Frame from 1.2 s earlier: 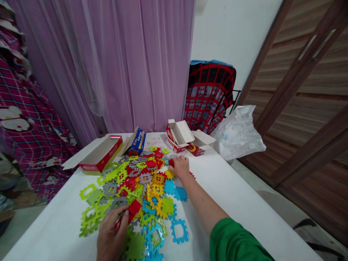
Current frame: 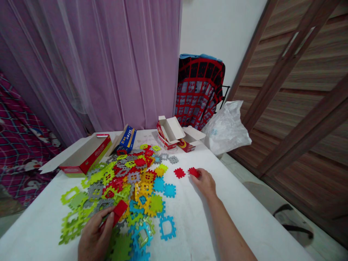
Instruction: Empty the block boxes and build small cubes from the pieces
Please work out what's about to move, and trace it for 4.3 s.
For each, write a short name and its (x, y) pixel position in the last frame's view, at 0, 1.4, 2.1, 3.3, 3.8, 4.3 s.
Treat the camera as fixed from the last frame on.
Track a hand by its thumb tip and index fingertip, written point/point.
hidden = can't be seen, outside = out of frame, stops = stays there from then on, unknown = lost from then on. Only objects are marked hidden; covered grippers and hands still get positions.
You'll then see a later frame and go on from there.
red solid toothed tile: (194, 173) (180, 173) (178, 170) stops
blue solid toothed tile: (170, 190) (170, 190) (170, 190) (181, 185) (185, 182) (178, 183)
right hand: (192, 175)/(195, 171) (179, 176)/(181, 172) (178, 175)/(179, 173) (184, 191)/(185, 186) (186, 187)/(189, 184) (178, 189)/(183, 186)

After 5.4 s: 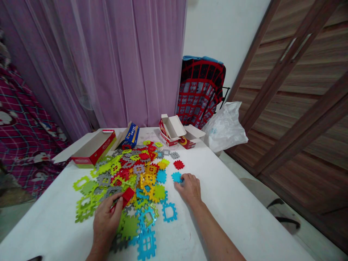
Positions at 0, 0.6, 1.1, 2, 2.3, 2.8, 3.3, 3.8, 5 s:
blue solid toothed tile: (162, 176) (162, 176) (172, 175) (189, 184) (178, 176) stops
red smooth block piece: (127, 196) (128, 194) (128, 195) (128, 194) (128, 195) (128, 195) (128, 195) (130, 193) (130, 182)
blue four-pane window tile: (147, 244) (147, 244) (147, 244) (147, 244) (147, 244) (147, 244) (147, 244) (147, 244) (145, 209)
left hand: (122, 198)/(122, 195) (122, 198)/(122, 195) (122, 198)/(123, 195) (122, 199)/(122, 195) (122, 199)/(122, 195) (122, 198)/(123, 195) (122, 198)/(123, 194) (122, 197)/(123, 193) (136, 216)/(130, 194)
right hand: (178, 181)/(181, 180) (167, 184)/(166, 176) (174, 177)/(173, 173) (189, 187)/(191, 181) (179, 181)/(181, 173) (178, 181)/(180, 173) (177, 181)/(180, 173) (180, 180)/(181, 173) (146, 218)/(147, 192)

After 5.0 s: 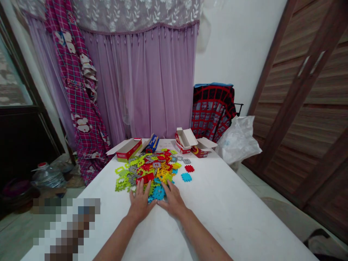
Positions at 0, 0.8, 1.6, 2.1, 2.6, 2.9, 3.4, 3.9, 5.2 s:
blue four-pane window tile: (159, 194) (164, 186) (165, 192) (186, 194) (187, 195) (190, 194) (200, 180) (204, 168) (196, 160)
left hand: (152, 198)/(150, 182) (150, 187)/(151, 180) (152, 188)/(152, 179) (152, 186)/(151, 178) stops
right hand: (159, 203)/(162, 184) (162, 194)/(164, 183) (166, 194)/(166, 189) (186, 198)/(187, 196) (190, 201)/(190, 193) (190, 200)/(194, 193) (200, 185)/(204, 180) (204, 170)/(209, 167) (200, 164)/(200, 166)

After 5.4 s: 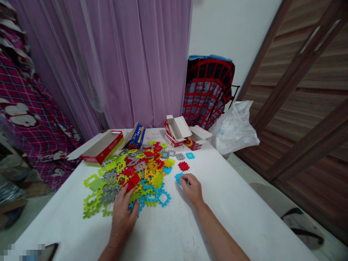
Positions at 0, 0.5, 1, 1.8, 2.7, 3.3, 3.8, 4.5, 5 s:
blue open frame tile: (163, 198) (165, 199) (174, 196) (174, 199) (173, 200) (192, 165) (191, 155) stops
right hand: (182, 179)/(181, 180) (166, 206)/(165, 198) (179, 194)/(176, 190) (175, 203)/(177, 197) (178, 206)/(175, 197) (191, 170)/(196, 165) (191, 157)/(194, 154) stops

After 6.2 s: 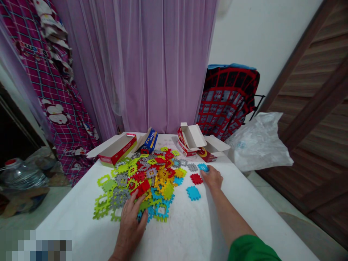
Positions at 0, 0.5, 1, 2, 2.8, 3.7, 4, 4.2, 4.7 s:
blue open frame tile: (162, 210) (162, 210) (162, 210) (181, 223) (187, 220) (184, 215) (186, 217) stops
right hand: (202, 170)/(207, 167) (207, 170)/(209, 167) (176, 203)/(175, 200) (189, 229)/(185, 216) (191, 229)/(189, 219) (182, 219)/(186, 208) (199, 228)/(184, 211) (193, 222)/(188, 212) (193, 225)/(191, 209)

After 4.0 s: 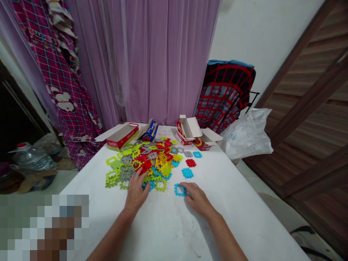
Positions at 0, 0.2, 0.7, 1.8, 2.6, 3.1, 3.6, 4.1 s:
blue solid toothed tile: (188, 173) (188, 173) (188, 173) (185, 172) (180, 171) (178, 172) (181, 173) (181, 173)
blue open frame tile: (180, 190) (180, 190) (182, 190) hidden (199, 171) (199, 174) (197, 173) (194, 172)
right hand: (190, 197)/(178, 186) (186, 193)/(182, 186) (185, 195)/(185, 185) (184, 173)/(189, 168) (179, 173)/(185, 167) (177, 176)/(174, 168) (197, 171)/(195, 170) (193, 176)/(191, 175)

